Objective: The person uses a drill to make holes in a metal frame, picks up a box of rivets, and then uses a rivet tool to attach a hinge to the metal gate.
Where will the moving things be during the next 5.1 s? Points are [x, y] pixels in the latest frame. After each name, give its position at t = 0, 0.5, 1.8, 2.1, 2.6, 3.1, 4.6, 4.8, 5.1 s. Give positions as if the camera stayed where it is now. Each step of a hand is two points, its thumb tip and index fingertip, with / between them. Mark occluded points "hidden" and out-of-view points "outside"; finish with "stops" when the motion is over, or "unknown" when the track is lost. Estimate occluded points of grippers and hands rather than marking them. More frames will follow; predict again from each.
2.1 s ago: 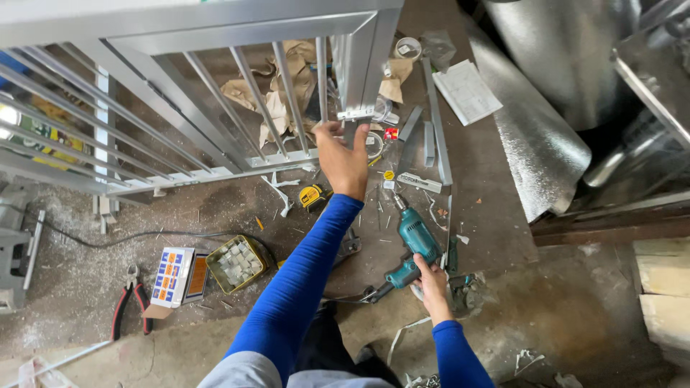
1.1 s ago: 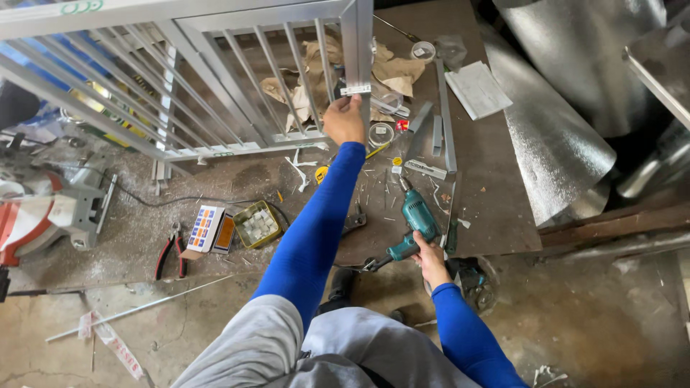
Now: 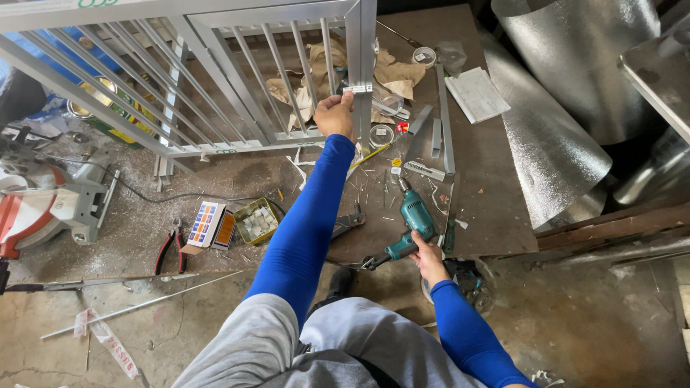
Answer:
teal electric drill: [416, 217] [416, 217] [416, 218] [418, 217] [417, 213] [397, 178] [384, 162] [379, 164] [378, 162]
barred aluminium gate door: [288, 79] [281, 89] [289, 83] [283, 101] stops
left hand: [349, 92]/[342, 96] [343, 122]/[337, 121] [360, 96]/[353, 98] [365, 109]/[346, 107] [371, 113]/[345, 99] [363, 110]/[359, 110] [364, 105]/[361, 108] unknown
right hand: [413, 229]/[413, 234] [413, 230]/[413, 235] [413, 231]/[415, 235] [416, 229]/[415, 231] [408, 232]/[410, 223] [382, 203]/[392, 193] [372, 187]/[379, 182] stops

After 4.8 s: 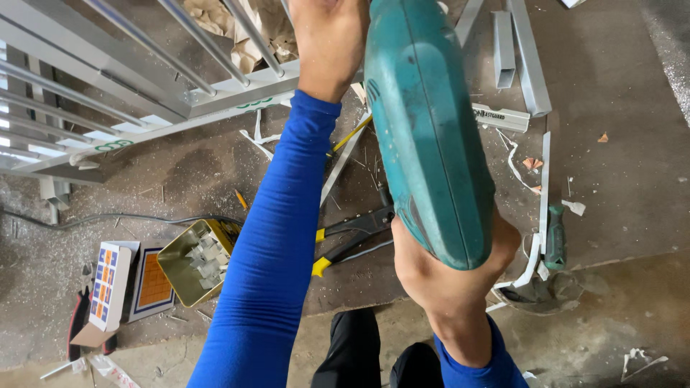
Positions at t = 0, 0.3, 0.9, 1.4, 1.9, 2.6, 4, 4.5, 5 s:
teal electric drill: [428, 135] [427, 126] [433, 127] [438, 124] [435, 121] [431, 118] [431, 118] [420, 120] [455, 131]
right hand: [408, 206]/[425, 199] [405, 202]/[421, 195] [408, 205]/[423, 214] [403, 205]/[424, 198] [401, 202]/[420, 191] [397, 199]/[413, 186] [401, 203]/[420, 192] [402, 195]/[417, 183] [423, 210]/[450, 187]

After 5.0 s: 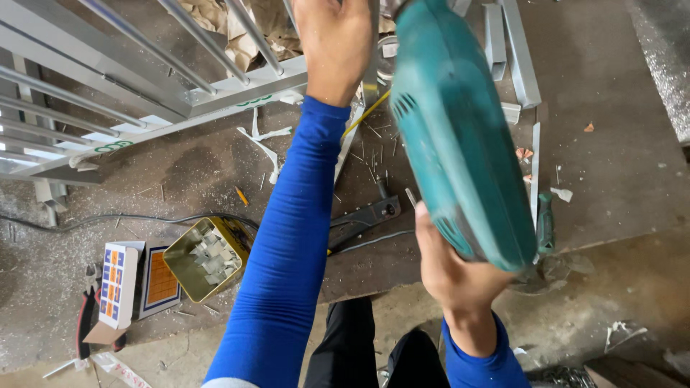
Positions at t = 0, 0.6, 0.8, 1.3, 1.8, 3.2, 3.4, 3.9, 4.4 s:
teal electric drill: [461, 138] [505, 205] [494, 197] [547, 190] stops
left hand: outside [338, 224]/[335, 213] [341, 203]/[338, 196] [350, 77]/[343, 79] [337, 242]/[334, 240] outside outside outside outside
right hand: [427, 205]/[452, 184] [496, 237]/[481, 232] [485, 222]/[481, 239] [464, 88]/[467, 90] [425, 175]/[430, 183] outside outside outside outside

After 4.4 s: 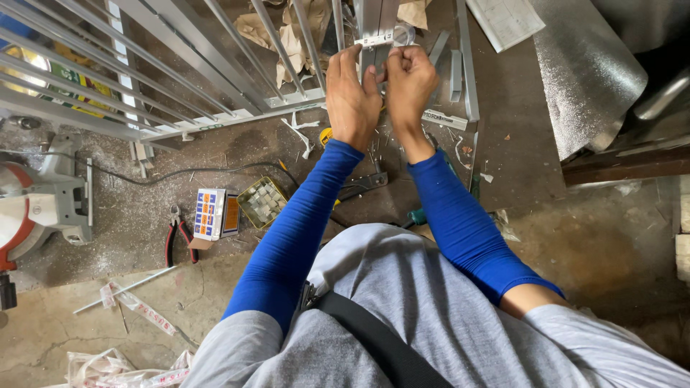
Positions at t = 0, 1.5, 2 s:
left hand: [367, 69]/[357, 45] [385, 42]/outside [372, 59]/[352, 2]

